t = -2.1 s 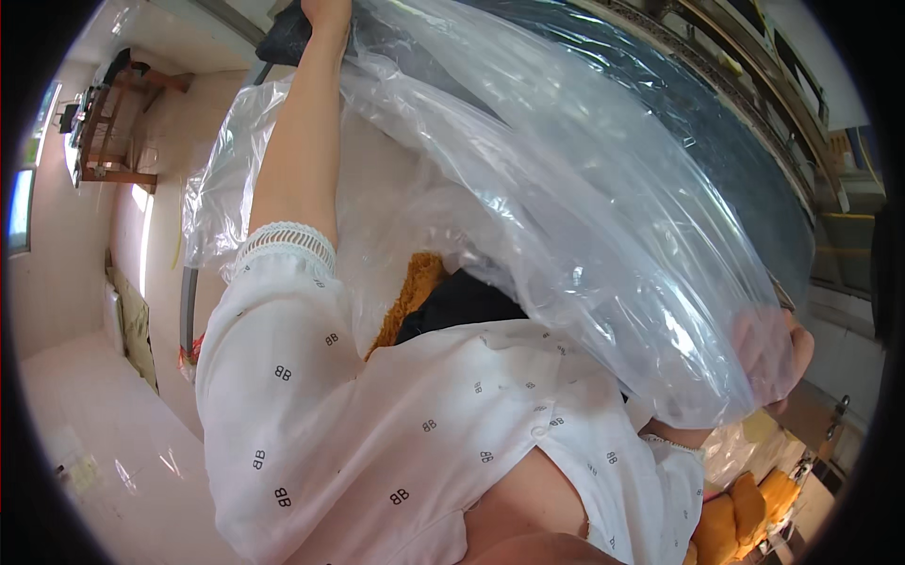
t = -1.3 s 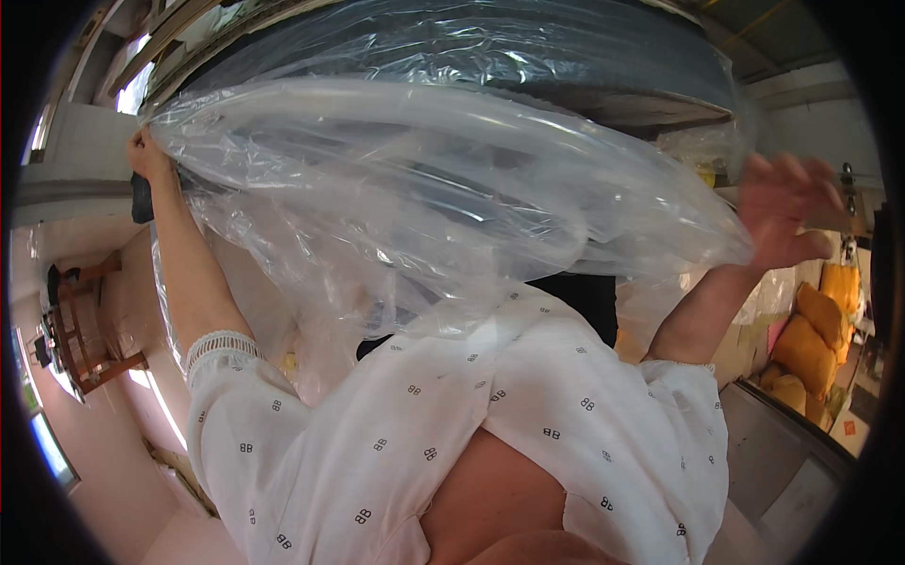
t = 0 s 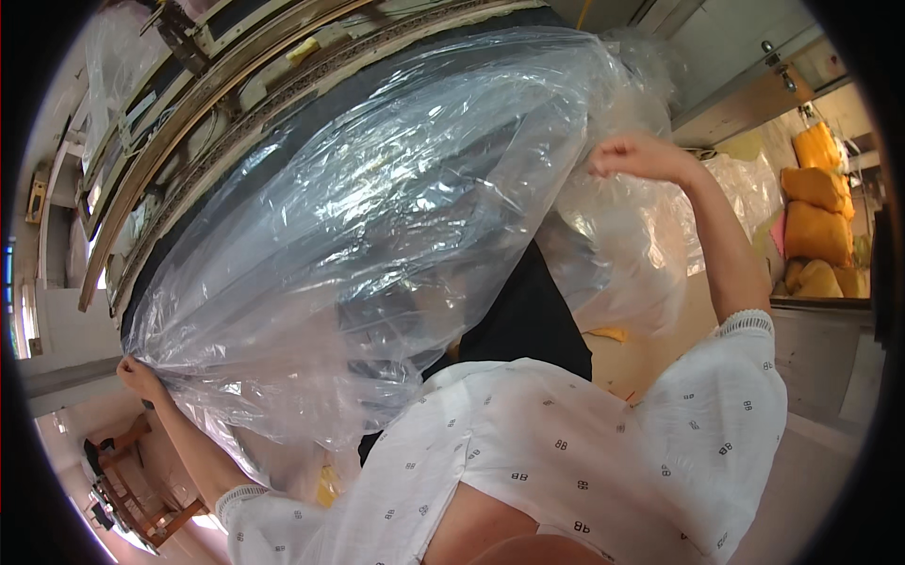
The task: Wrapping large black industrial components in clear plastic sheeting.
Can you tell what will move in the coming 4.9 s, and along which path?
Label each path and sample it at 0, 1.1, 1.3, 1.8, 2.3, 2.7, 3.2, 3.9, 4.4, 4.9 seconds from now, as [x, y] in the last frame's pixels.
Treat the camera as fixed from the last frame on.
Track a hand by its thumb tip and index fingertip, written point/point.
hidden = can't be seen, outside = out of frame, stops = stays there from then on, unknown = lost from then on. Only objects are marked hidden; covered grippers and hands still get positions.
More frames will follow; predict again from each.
clear plastic sheet: [382, 233] [370, 257] [363, 279] [372, 295] [314, 260] [319, 236] [336, 238] [329, 232] [357, 234] [375, 233]
left hand: [126, 356]/[125, 360] [120, 369]/[122, 370] [106, 416]/[105, 411] [132, 454]/[130, 447] [121, 326]/[124, 328] [126, 275]/[129, 277] [120, 285]/[124, 290] [106, 339]/[113, 331] [197, 195]/[195, 193] [205, 260]/[203, 265]
right hand: [603, 170]/[600, 174] [536, 89]/[543, 92] [508, 94]/[522, 97] [503, 92]/[509, 81] outside outside outside outside [525, 92]/[522, 60] [490, 129]/[479, 89]

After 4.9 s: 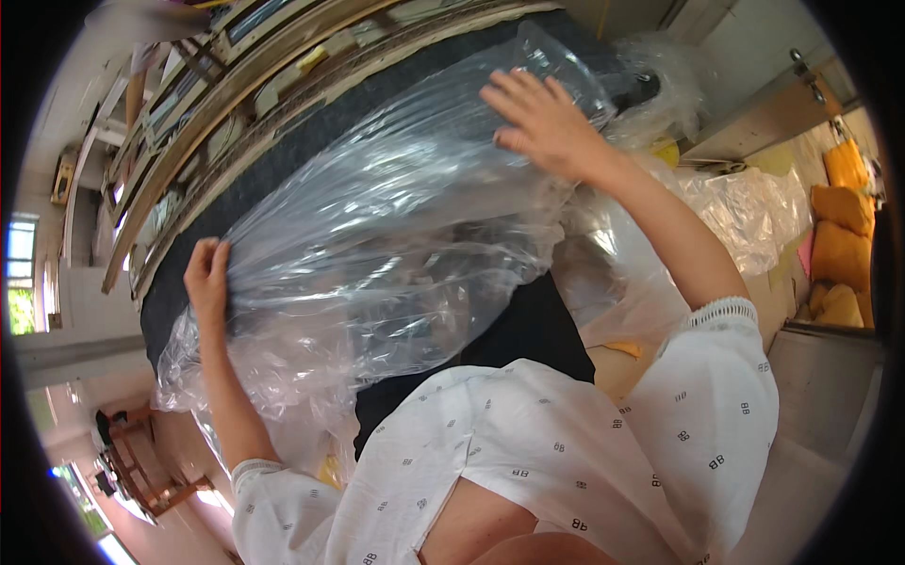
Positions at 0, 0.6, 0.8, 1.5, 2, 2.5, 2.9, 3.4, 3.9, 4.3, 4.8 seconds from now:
clear plastic sheet: [382, 233] [342, 283] [332, 288] [349, 227] [328, 230] [338, 252] [343, 263] [316, 238] [311, 232] [317, 231] [358, 256]
left hand: [222, 247]/[221, 251] [191, 240]/[188, 238] [190, 233]/[188, 231] [198, 243]/[196, 247] [195, 248]/[194, 250] [176, 355]/[172, 353] [190, 366]/[197, 369] [170, 218]/[172, 218] [178, 211]/[176, 228] [179, 215]/[177, 229] [323, 282]/[298, 278]
right hand: [503, 135]/[494, 93] [550, 187]/[550, 143] [512, 236]/[510, 199] [536, 93]/[556, 115] [455, 77]/[453, 50] [460, 82]/[459, 64] [457, 30]/[455, 31] [463, 8]/[468, 8] [465, 7]/[492, 3] outside outside

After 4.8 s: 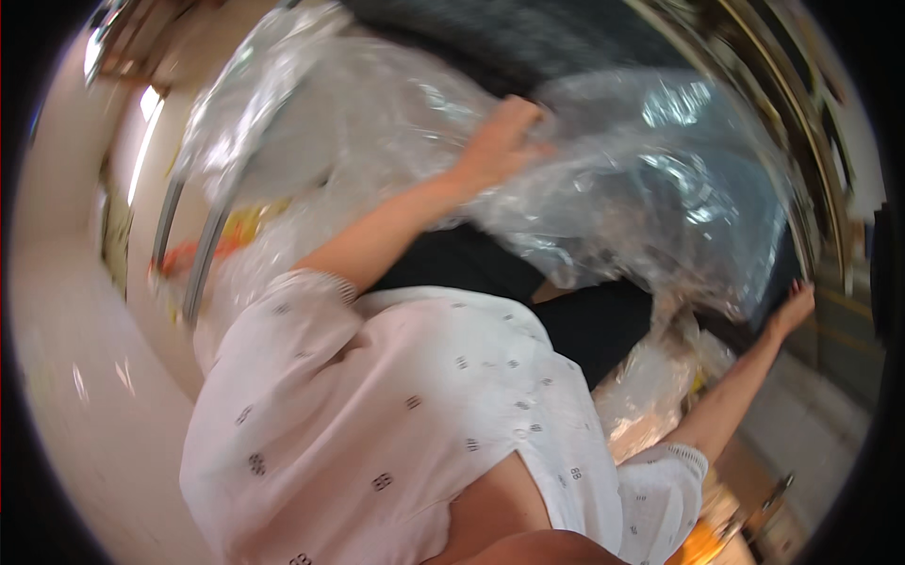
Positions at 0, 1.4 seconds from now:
clear plastic sheet: [594, 184] [320, 225]
left hand: [548, 151]/[538, 118] [354, 121]/[344, 96]
right hand: [808, 287]/[803, 280] [777, 246]/[787, 242]

